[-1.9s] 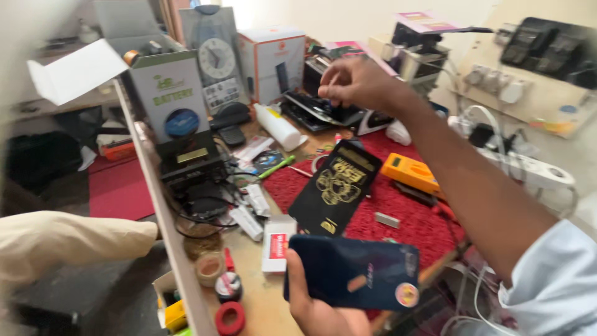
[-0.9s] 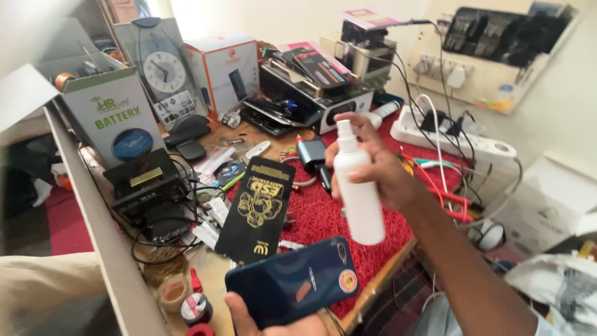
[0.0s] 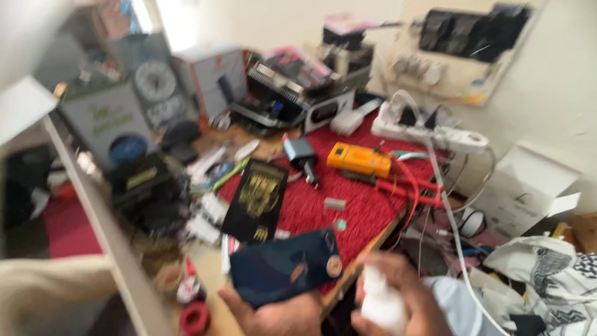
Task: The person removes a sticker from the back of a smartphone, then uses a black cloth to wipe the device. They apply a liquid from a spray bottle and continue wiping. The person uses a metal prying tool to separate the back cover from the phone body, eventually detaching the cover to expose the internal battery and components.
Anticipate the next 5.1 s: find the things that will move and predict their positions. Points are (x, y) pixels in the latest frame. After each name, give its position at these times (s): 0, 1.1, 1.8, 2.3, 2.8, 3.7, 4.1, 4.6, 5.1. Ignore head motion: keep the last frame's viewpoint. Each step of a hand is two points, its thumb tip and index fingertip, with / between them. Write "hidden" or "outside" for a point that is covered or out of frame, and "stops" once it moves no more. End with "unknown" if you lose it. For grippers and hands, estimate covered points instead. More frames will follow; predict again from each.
dark blue Oppo smartphone: (285, 267) (289, 267) (305, 224) (306, 208) (307, 212) (306, 210) (305, 209) (307, 204) (321, 204)
thin black sheet with gold ESD print: (256, 201) (256, 201) (340, 188) (330, 194) (333, 196) (352, 223) (348, 211) (351, 204) (369, 196)
white spray bottle: (382, 303) (347, 152) (341, 149) stops
left hand: (212, 296)/(240, 248) (219, 285)/(244, 242) (275, 183)/(292, 199) (301, 166)/(292, 165) (305, 163)/(297, 169) (298, 158)/(291, 163) (311, 184)/(299, 174) (330, 211)/(292, 162) (339, 213)/(304, 161)
right hand: (344, 305)/(355, 255) (330, 126)/(356, 103) (331, 207)/(325, 193) (323, 204)/(321, 195) (327, 209)/(324, 199) (343, 237)/(340, 227) (323, 205)/(323, 192) (328, 193)/(328, 180) (337, 192)/(338, 182)

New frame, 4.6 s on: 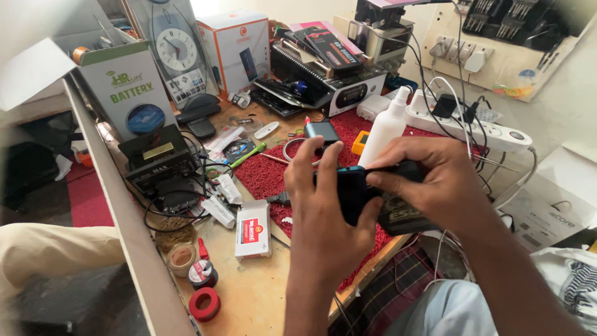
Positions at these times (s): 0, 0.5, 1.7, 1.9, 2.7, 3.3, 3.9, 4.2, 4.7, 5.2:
dark blue Oppo smartphone: (350, 194) (366, 196) (358, 192) (334, 187) (301, 209) (300, 214) (305, 209) (306, 207) (309, 203) (319, 201)
thin black sheet with gold ESD print: (403, 199) (430, 191) (449, 188) (460, 186) (378, 209) stops
left hand: (373, 204)/(336, 146) (385, 207)/(351, 147) (390, 202)/(318, 152) (362, 200)/(300, 156) (302, 209)/(267, 170) (312, 219)/(252, 195) (302, 214)/(263, 186) (302, 213)/(270, 184) (296, 212)/(275, 184) (292, 204)/(292, 187)
right hand: (371, 184)/(373, 170) (384, 184)/(386, 173) (373, 181)/(365, 166) (402, 157)/(399, 141) (330, 238)/(312, 208) (335, 242)/(318, 210) (334, 241)/(321, 211) (337, 240)/(323, 208) (341, 225)/(331, 198) (350, 210)/(336, 190)

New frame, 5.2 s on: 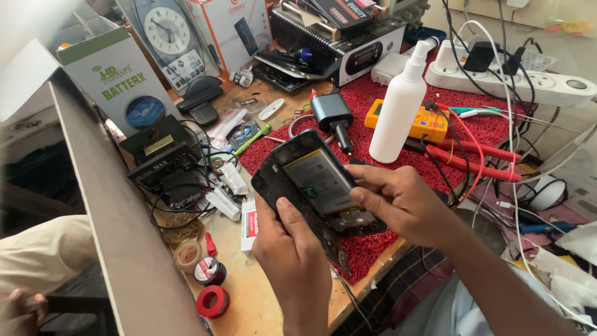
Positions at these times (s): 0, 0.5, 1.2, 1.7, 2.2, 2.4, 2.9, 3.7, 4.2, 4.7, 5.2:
dark blue Oppo smartphone: (317, 189) (325, 190) (331, 194) (338, 195) (322, 218) (304, 229) (317, 258) (286, 213) (311, 224) (324, 233) (324, 249)
thin black sheet with gold ESD print: (401, 187) (401, 187) (401, 187) (401, 187) (401, 187) (401, 187) (389, 185) (372, 182) (384, 70) (363, 132) (400, 175)
left hand: (282, 199)/(284, 178) (270, 193)/(275, 173) (262, 193)/(279, 181) (275, 187)/(267, 172) (252, 209)/(274, 169) (240, 225)/(241, 180) (197, 265)/(265, 202) (247, 244)/(296, 204) (286, 261)/(316, 215) (278, 262)/(327, 224) (284, 268)/(297, 208)
right hand: (355, 195)/(340, 173) (361, 183)/(344, 166) (366, 177)/(347, 164) (373, 178)/(350, 165) (350, 190)/(322, 190) (336, 185)/(312, 196) (379, 257)/(294, 211) (381, 206)/(371, 162) (400, 87)/(395, 77) (372, 116)/(330, 102) (365, 172)/(330, 142)

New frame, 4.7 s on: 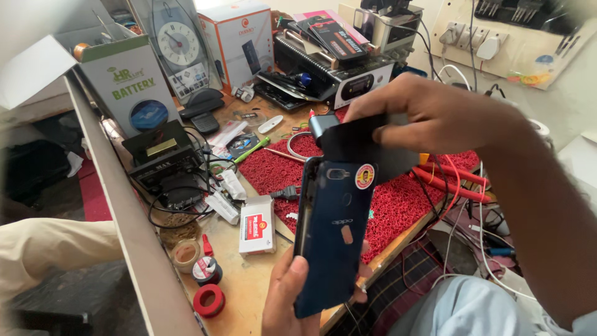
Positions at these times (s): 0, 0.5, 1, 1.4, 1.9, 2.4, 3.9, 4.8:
dark blue Oppo smartphone: (334, 235) (332, 251) (338, 262) (340, 262) (335, 254) (296, 209) (301, 295) (330, 311)
thin black sheet with gold ESD print: (373, 147) (403, 188) (415, 209) (416, 211) (401, 201) (397, 261) (456, 297) (503, 303)
left hand: (294, 258)/(335, 229) (297, 264)/(306, 213) (299, 268)/(307, 228) (300, 267)/(304, 225) (298, 261)/(301, 222) (283, 239)/(273, 209) (310, 297)/(284, 243) (276, 304)/(310, 276)
right hand: (383, 134)/(348, 119) (374, 181)/(340, 156) (387, 202)/(354, 169) (386, 197)/(363, 167) (394, 179)/(380, 146) (408, 254)/(405, 224) (442, 310)/(447, 277) (459, 310)/(465, 302)

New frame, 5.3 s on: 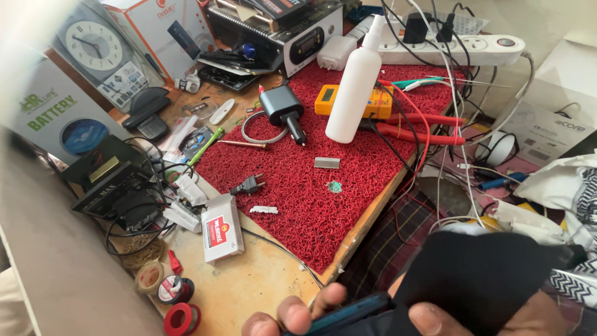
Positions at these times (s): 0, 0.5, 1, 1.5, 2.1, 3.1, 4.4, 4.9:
dark blue Oppo smartphone: (340, 320) (366, 317) (377, 317) (394, 324) hidden hidden (321, 325) (287, 313)
thin black sheet with gold ESD print: (476, 280) (494, 278) (497, 287) (515, 301) (524, 308) (496, 318) (485, 315) (473, 312)
left hand: (248, 335)/(265, 314) (275, 333)/(290, 308) (277, 332)/(292, 306) (280, 331)/(293, 302) (267, 330)/(273, 300) unknown
right hand: (419, 300)/(421, 305) (454, 330)/(439, 323) (473, 328)/(444, 321) (469, 311)/(431, 306) (482, 324)/(440, 317) (467, 326)/(439, 295) (480, 311)/(429, 288) (465, 312)/(420, 287)

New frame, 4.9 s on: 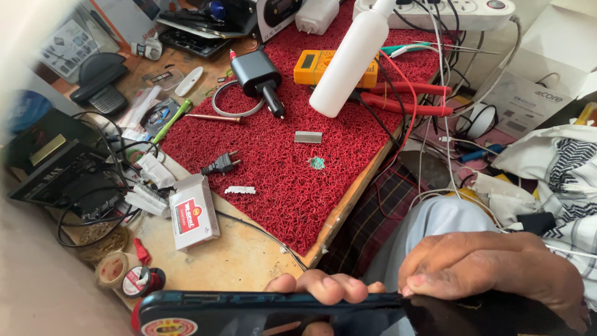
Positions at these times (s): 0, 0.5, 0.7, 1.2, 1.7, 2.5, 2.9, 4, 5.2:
dark blue Oppo smartphone: (271, 315) (256, 313) (268, 290) (280, 305) (305, 292) (309, 294) (310, 300) (326, 304) (314, 317)
thin black sheet with gold ESD print: (485, 315) (430, 260) (445, 263) (498, 318) (468, 259) (470, 279) (475, 283) (439, 234) (464, 287)
left hand: (281, 316)/(284, 277) (315, 311)/(285, 258) (317, 296)/(301, 251) (334, 314)/(317, 265) (354, 303)/(342, 257) (346, 294)/(338, 270) (361, 311)/(362, 265) (329, 325)/(305, 237) (306, 329)/(252, 312)
right hand: (479, 317)/(421, 284) (404, 292)/(397, 265) (412, 288)/(409, 253) (449, 318)/(420, 295) (424, 286)/(424, 254) (425, 288)/(429, 264) (425, 300)/(431, 282) (406, 275)/(409, 251) (417, 302)/(427, 271)

